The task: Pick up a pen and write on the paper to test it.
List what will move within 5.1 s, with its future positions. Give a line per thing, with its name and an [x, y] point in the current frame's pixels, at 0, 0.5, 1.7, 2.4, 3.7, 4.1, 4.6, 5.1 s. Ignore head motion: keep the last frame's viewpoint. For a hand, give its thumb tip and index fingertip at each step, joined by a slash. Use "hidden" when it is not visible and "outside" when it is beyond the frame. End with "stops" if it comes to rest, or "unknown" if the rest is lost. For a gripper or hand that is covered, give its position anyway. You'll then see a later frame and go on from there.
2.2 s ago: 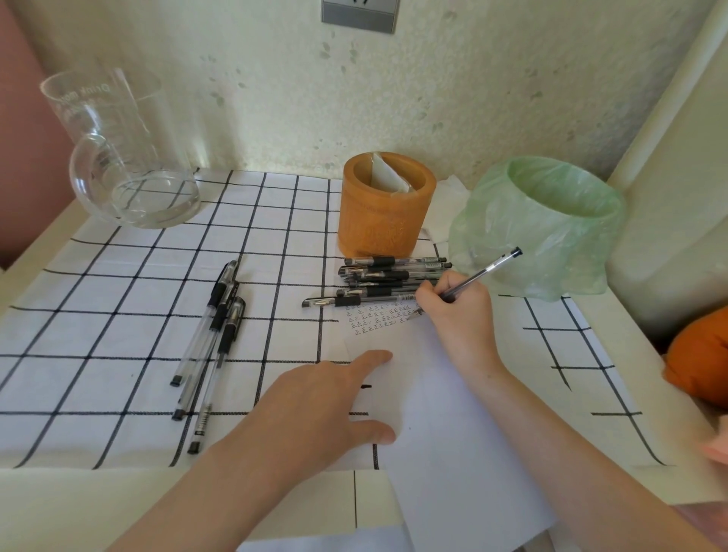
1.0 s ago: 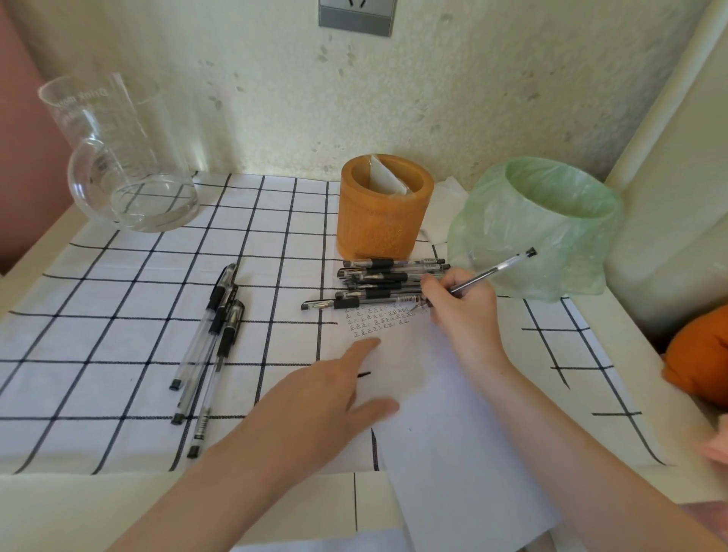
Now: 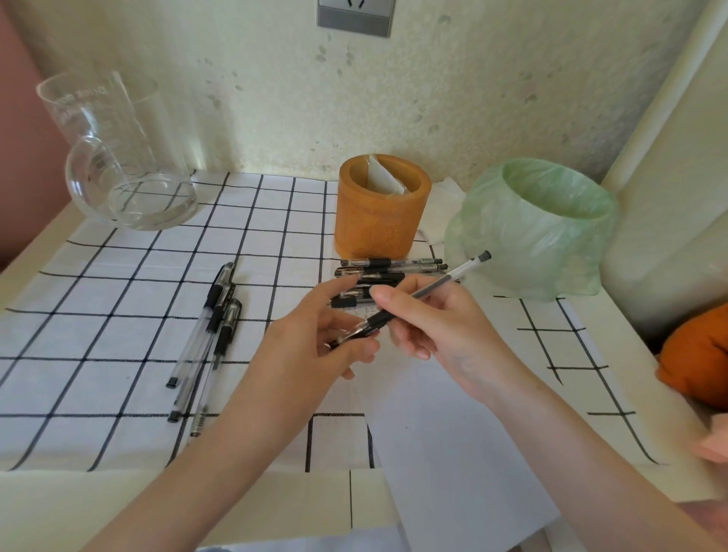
clear gel pen with black grip: [412, 299] [401, 289] [370, 287] stops
clear gel pen with black grip: [202, 353] [202, 353] [202, 353] hidden [399, 287] [412, 284] [486, 266] [474, 286]
left hand: [378, 339]/[368, 282] [347, 318]/[369, 332] [317, 294]/[308, 270] [259, 305]/[241, 292] [375, 311]/[393, 316] [389, 297]/[412, 307] [399, 397]/[400, 330] [396, 407]/[399, 332]
right hand: [374, 291]/[392, 315] [388, 285]/[374, 298] [404, 305]/[392, 301] [403, 303]/[393, 310] [379, 276]/[384, 296] [392, 265]/[395, 293] [421, 262]/[432, 266] [413, 273]/[434, 305]

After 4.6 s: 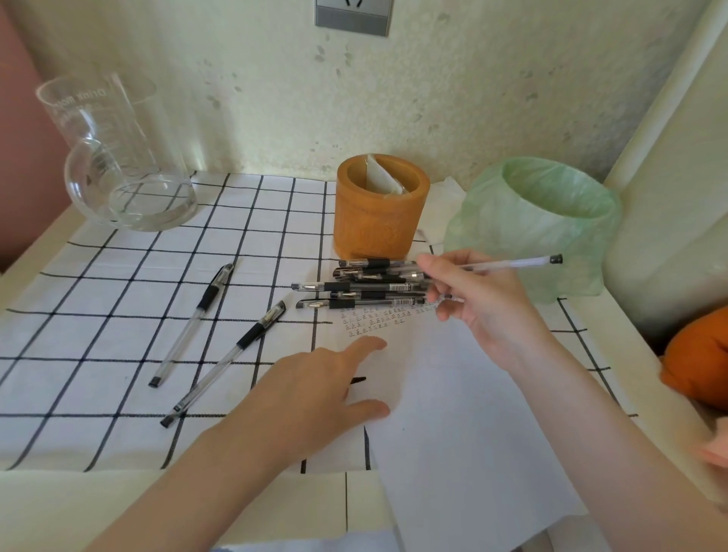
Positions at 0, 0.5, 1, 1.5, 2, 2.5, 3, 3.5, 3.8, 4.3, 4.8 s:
clear gel pen with black grip: [483, 266] [472, 286] [465, 289] [463, 289] [463, 288] [463, 288] [463, 289] [480, 278] [454, 288] [414, 303] [402, 293]
left hand: [396, 399]/[398, 331] [393, 408]/[397, 333] [391, 408]/[395, 332] [391, 407]/[395, 334] [391, 407]/[395, 333] [392, 407]/[396, 333] [391, 410]/[395, 334] [352, 328]/[366, 283] [377, 330]/[349, 240] [382, 341]/[369, 274] [349, 310]/[362, 343]
right hand: [419, 262]/[430, 267] [411, 274]/[433, 306] [416, 282]/[430, 308] [416, 283]/[431, 308] [418, 286]/[437, 309] [414, 285]/[433, 309] [420, 287]/[438, 309] [426, 253]/[422, 288] [411, 270]/[425, 292] [374, 292]/[399, 316] [395, 287]/[371, 301]

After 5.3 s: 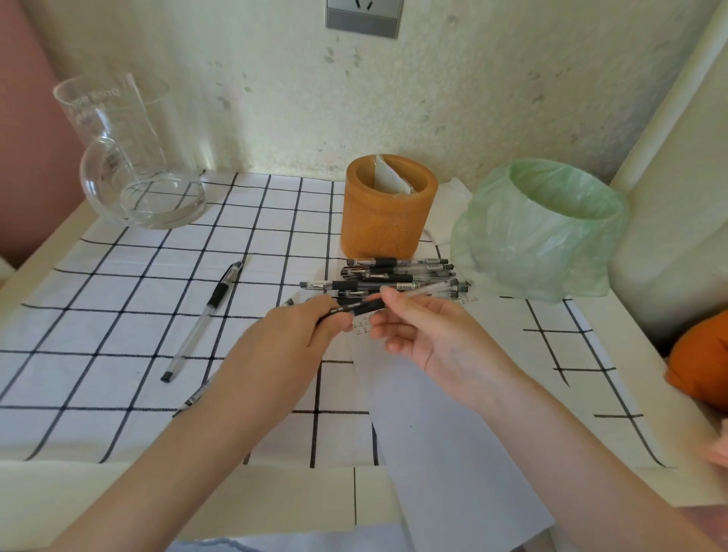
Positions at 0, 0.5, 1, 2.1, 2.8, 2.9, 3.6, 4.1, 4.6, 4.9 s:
clear gel pen with black grip: [389, 300] [405, 266] [394, 273] hidden hidden hidden hidden hidden hidden hidden
clear gel pen with barcode label: [205, 388] [205, 388] [274, 317] [416, 294] [491, 256] [495, 269] [481, 288] stops
left hand: [347, 304]/[349, 324] [292, 315]/[267, 291] [287, 300]/[272, 304] [387, 326]/[395, 329] [402, 363]/[396, 329] [407, 394]/[405, 333] [401, 414]/[403, 334] stops
right hand: [384, 293]/[364, 305] [409, 260]/[390, 264] [411, 274]/[393, 285] [374, 293]/[380, 311] [462, 234]/[432, 244] [447, 249]/[438, 264] [436, 286]/[454, 306] stops

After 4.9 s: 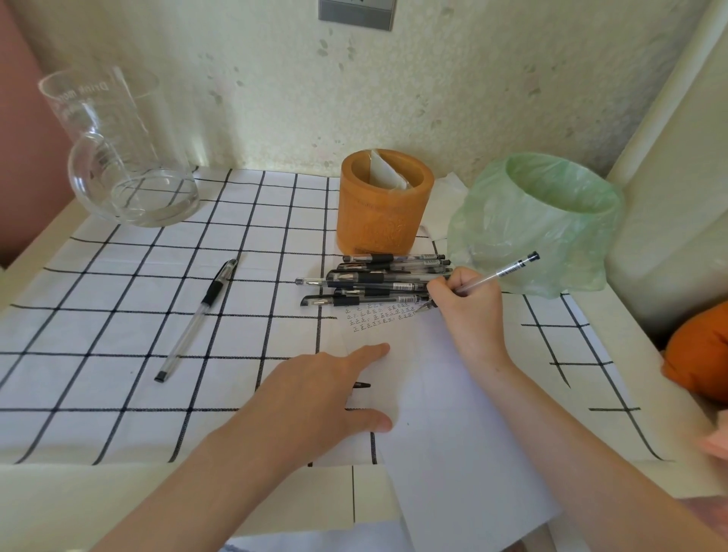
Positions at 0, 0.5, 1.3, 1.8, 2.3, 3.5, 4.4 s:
clear gel pen with barcode label: [478, 283] [473, 283] [474, 281] [460, 271] [412, 293] [380, 271] hidden
clear gel pen with black grip: [197, 319] [197, 319] [197, 319] [197, 319] [197, 319] [197, 319] [244, 300]
left hand: [400, 412]/[401, 329] [400, 410]/[402, 327] [397, 414]/[400, 333] [356, 325]/[360, 263] [371, 331]/[372, 268] [350, 299]/[339, 326] [228, 325]/[250, 291]
right hand: [432, 284]/[453, 301] [431, 284]/[450, 302] [432, 287]/[451, 300] [422, 256]/[407, 280] [380, 283]/[371, 308] [354, 292]/[345, 301] [396, 270]/[376, 272]

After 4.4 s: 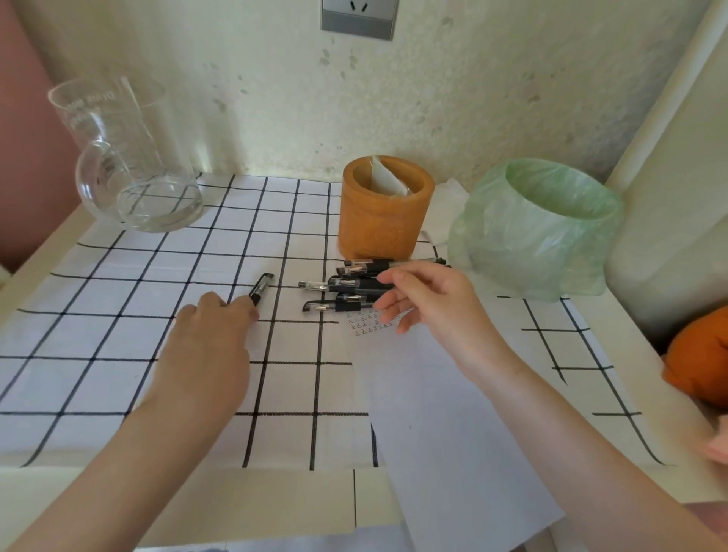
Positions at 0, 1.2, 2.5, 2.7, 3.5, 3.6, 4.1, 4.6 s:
clear gel pen with black grip: [247, 305] [413, 299] [485, 282] [483, 283] stops
left hand: [231, 329]/[252, 295] [379, 320]/[391, 339] [393, 399]/[396, 330] stops
right hand: [397, 275]/[378, 277] [362, 314]/[382, 319] [435, 274]/[451, 303] [440, 283]/[452, 307] [438, 282]/[453, 303] [437, 285]/[453, 304] [439, 285]/[460, 302] [438, 288]/[460, 303]

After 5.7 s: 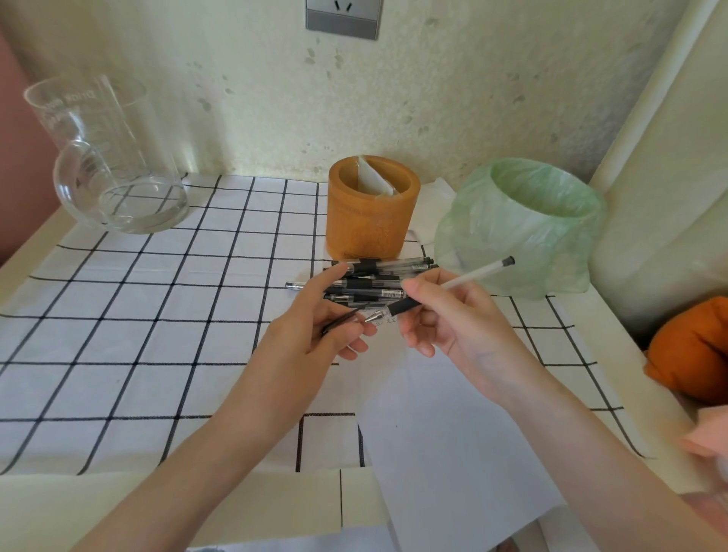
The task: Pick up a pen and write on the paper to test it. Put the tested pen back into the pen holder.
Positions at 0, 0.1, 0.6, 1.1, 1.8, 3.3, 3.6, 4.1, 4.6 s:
clear gel pen with black grip: [438, 290] [431, 294] [408, 300] [435, 253] [503, 175] hidden hidden hidden hidden
bunch of black gel pens: [372, 282] [372, 282] [372, 282] [372, 282] [372, 282] [365, 302] [372, 315] [383, 316] [388, 334]
left hand: [358, 321]/[355, 259] [357, 324]/[356, 260] [365, 323]/[359, 350] [417, 308]/[405, 322] [425, 312]/[434, 321] [340, 315]/[339, 271] [369, 335]/[354, 264] [379, 339]/[366, 287] [409, 388]/[379, 313]
right hand: [403, 285]/[410, 294] [401, 286]/[408, 296] [393, 302]/[398, 310] [428, 241]/[421, 263] [541, 167]/[549, 171] [384, 313]/[361, 285] [404, 315]/[351, 283] [393, 347]/[377, 292] [393, 297]/[410, 350]

